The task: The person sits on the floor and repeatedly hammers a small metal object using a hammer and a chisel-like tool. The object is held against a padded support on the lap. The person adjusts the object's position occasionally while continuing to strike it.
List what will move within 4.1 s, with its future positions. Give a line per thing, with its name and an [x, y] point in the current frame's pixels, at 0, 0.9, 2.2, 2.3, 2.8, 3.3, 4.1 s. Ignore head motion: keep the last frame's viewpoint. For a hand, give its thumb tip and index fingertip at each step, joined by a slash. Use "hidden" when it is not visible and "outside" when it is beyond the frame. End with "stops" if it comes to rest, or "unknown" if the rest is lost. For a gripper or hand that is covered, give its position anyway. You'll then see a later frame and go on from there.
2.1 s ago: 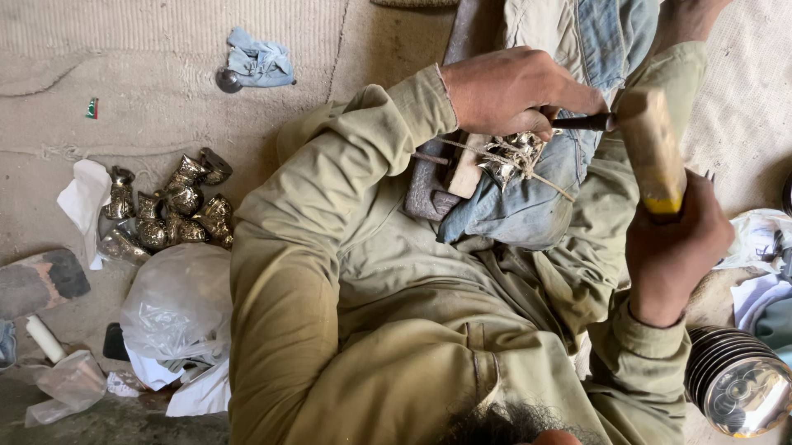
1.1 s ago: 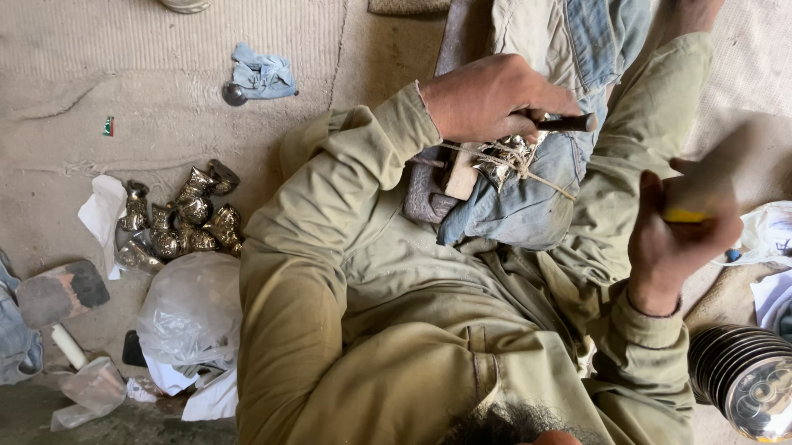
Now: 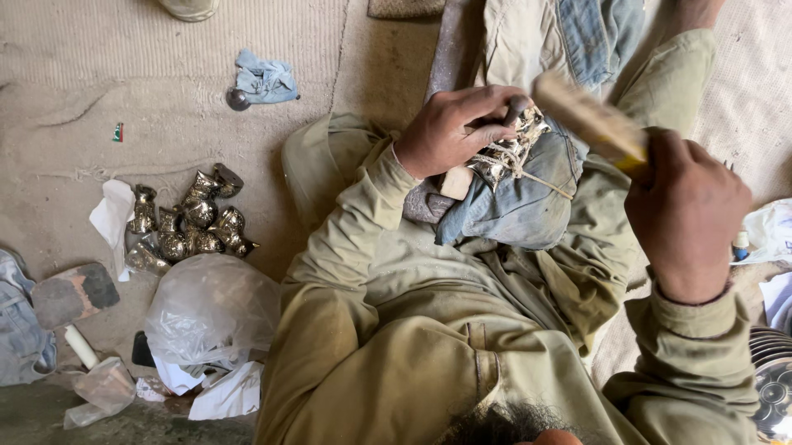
wooden mallet stick with yellow band: [604, 130] [641, 130] [594, 133] [629, 134] [651, 115] [738, 218] [757, 131]
small dark metal chisel: [512, 112] [508, 110] [510, 115] [509, 113] [508, 112] [345, 100] [329, 101]
left hand: [517, 137]/[526, 93] [514, 134]/[518, 95] [514, 139]/[511, 113] [510, 138]/[516, 94] [509, 140]/[509, 110] [364, 103]/[348, 85] [344, 106]/[334, 88]
right hand: [652, 164]/[650, 150] [676, 148]/[671, 132] [669, 161]/[661, 150] [704, 173]/[684, 136] [656, 142]/[653, 148] [693, 229]/[730, 234] [759, 173]/[780, 162]

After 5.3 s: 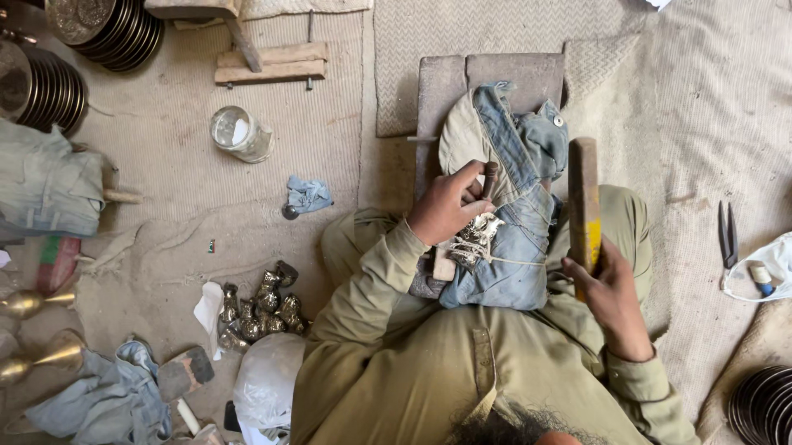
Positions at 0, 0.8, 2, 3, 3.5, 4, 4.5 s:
wooden mallet stick with yellow band: [585, 216] [582, 169] [567, 182] [568, 190] [577, 182] [577, 175] [540, 131]
small dark metal chisel: [488, 185] [497, 195] [494, 199] [497, 202] [494, 199] [468, 180] [471, 180]
left hand: [492, 207]/[489, 177] [498, 215]/[498, 176] [495, 218]/[498, 179] [495, 221]/[502, 183] [491, 220]/[496, 184] [478, 196]/[473, 173] [479, 203]/[475, 172]
right hand: [564, 262]/[571, 246] [602, 216]/[616, 201] [591, 225]/[602, 210] [593, 231]/[603, 220] [602, 229]/[614, 217] [599, 226]/[613, 217] [580, 175]/[591, 154]

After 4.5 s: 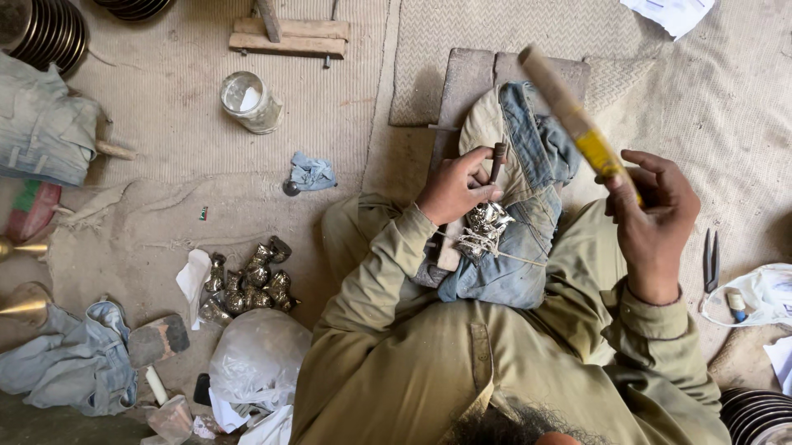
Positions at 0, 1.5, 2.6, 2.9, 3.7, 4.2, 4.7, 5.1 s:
wooden mallet stick with yellow band: [579, 126] [547, 141] [569, 122] [561, 121] [538, 109] [518, 110] [517, 132] [520, 127]
small dark metal chisel: [495, 169] [497, 168] [494, 169] [494, 170] [480, 161] stops
left hand: [501, 193]/[501, 161] [501, 189]/[502, 151] [499, 193]/[501, 159] [500, 194]/[498, 166] [488, 182]/[483, 147] [487, 180]/[485, 146] [489, 180]/[487, 146] [490, 182]/[491, 146]
right hand: [614, 176]/[627, 156] [584, 171]/[595, 162] [596, 169]/[607, 163] [594, 163]/[604, 157] [577, 137]/[593, 116] [557, 126]/[566, 121] [549, 143]/[553, 136] [551, 137]/[556, 133]

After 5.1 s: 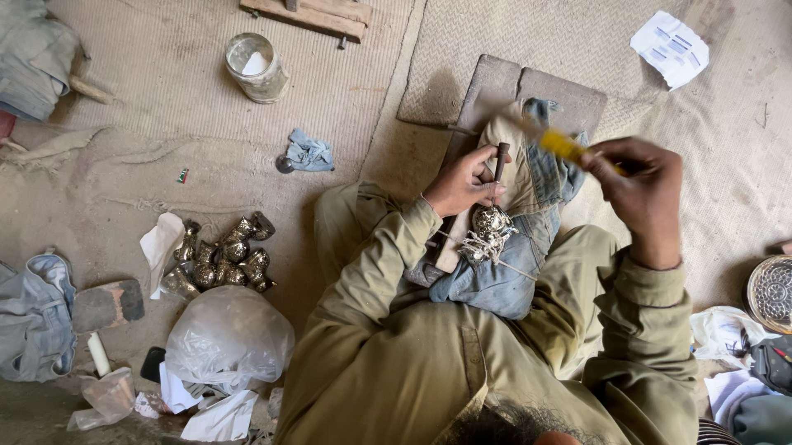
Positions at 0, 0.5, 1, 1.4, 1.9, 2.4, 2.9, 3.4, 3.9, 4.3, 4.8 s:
wooden mallet stick with yellow band: [557, 142] [546, 142] [566, 125] [551, 136] [559, 156] [600, 243] [582, 244] [611, 245] [582, 239] [581, 241] [610, 259]
small dark metal chisel: [499, 169] [499, 169] [499, 169] [495, 169] [493, 170] [532, 211] [529, 215] [527, 215] [524, 215] stops
left hand: [505, 191]/[510, 156] [503, 191]/[509, 156] [502, 190]/[506, 157] [502, 190]/[500, 154] [506, 191]/[500, 163] [512, 229]/[547, 197] [507, 233]/[543, 207] [504, 233]/[542, 206] [500, 233]/[539, 215] [504, 235]/[545, 217] [509, 235]/[543, 216]
right hand: [586, 157]/[590, 154] [585, 156]/[589, 152] [601, 146]/[608, 145] [582, 145]/[589, 142] [604, 183]/[616, 176] [566, 278]/[580, 271] [587, 268]/[599, 259] [585, 255]/[596, 254] [595, 260]/[605, 254] [601, 262]/[607, 261] [592, 266]/[606, 272]

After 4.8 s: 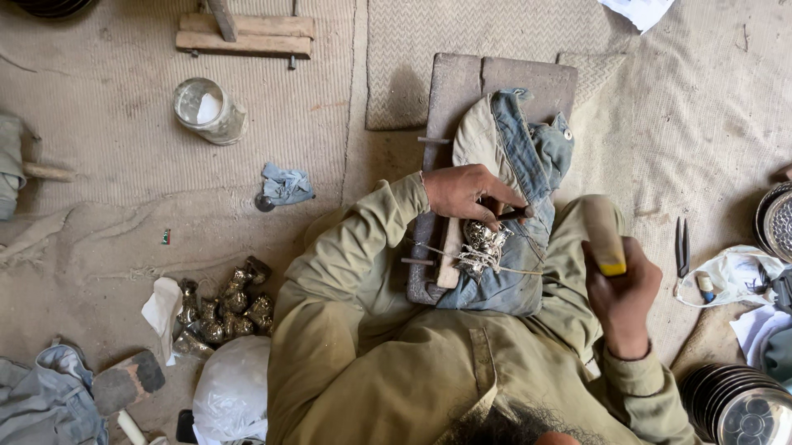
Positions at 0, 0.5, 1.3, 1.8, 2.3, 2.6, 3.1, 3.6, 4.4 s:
wooden mallet stick with yellow band: [605, 239] [577, 232] [577, 212] [572, 204] [576, 203] [585, 195] [560, 206] [563, 211] [566, 219]
small dark metal chisel: [512, 215] [517, 212] [501, 199] [500, 197] [497, 198] [493, 200] [494, 200] [490, 200] [506, 203]
left hand: [498, 232]/[530, 206] [496, 232]/[531, 209] [491, 221]/[516, 179] [490, 222]/[516, 191] [489, 224]/[514, 193] [487, 223]/[511, 192] [487, 223]/[511, 197] [485, 220]/[508, 198] [490, 223]/[516, 202]
right hand: [588, 249]/[603, 252] [583, 256]/[593, 245] [579, 244]/[601, 211] [606, 223]/[592, 191] [608, 223]/[604, 193] [606, 223]/[607, 187] [600, 224]/[589, 197] [605, 224]/[594, 197] [602, 250]/[598, 223]

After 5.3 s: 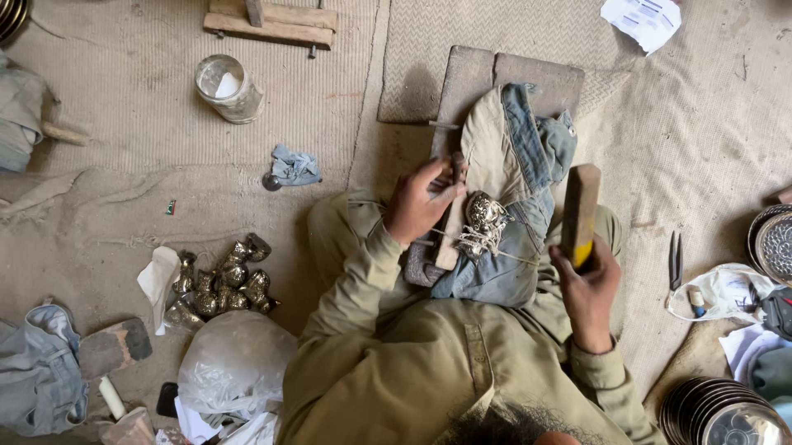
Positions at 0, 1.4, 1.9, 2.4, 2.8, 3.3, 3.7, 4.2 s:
wooden mallet stick with yellow band: [580, 219] [552, 223] [613, 225] [583, 217] [580, 219] [629, 232] [637, 234] [612, 226]
small dark metal chisel: [458, 173] [521, 191] [528, 195] [525, 194] [526, 197] [524, 200] [524, 202] [523, 207]
left hand: [464, 186]/[463, 165] [521, 204]/[526, 173] [520, 211]/[535, 179] [516, 212]/[528, 181] [515, 216]/[530, 185] [515, 217]/[533, 186] [515, 217]/[531, 189] [512, 221]/[530, 195]
right hand: [552, 248]/[565, 235] [558, 261]/[576, 229] [611, 253]/[634, 226] [609, 257]/[612, 222] [608, 254]/[611, 222] [604, 248]/[632, 234] [603, 245]/[621, 238] [611, 245]/[629, 227]

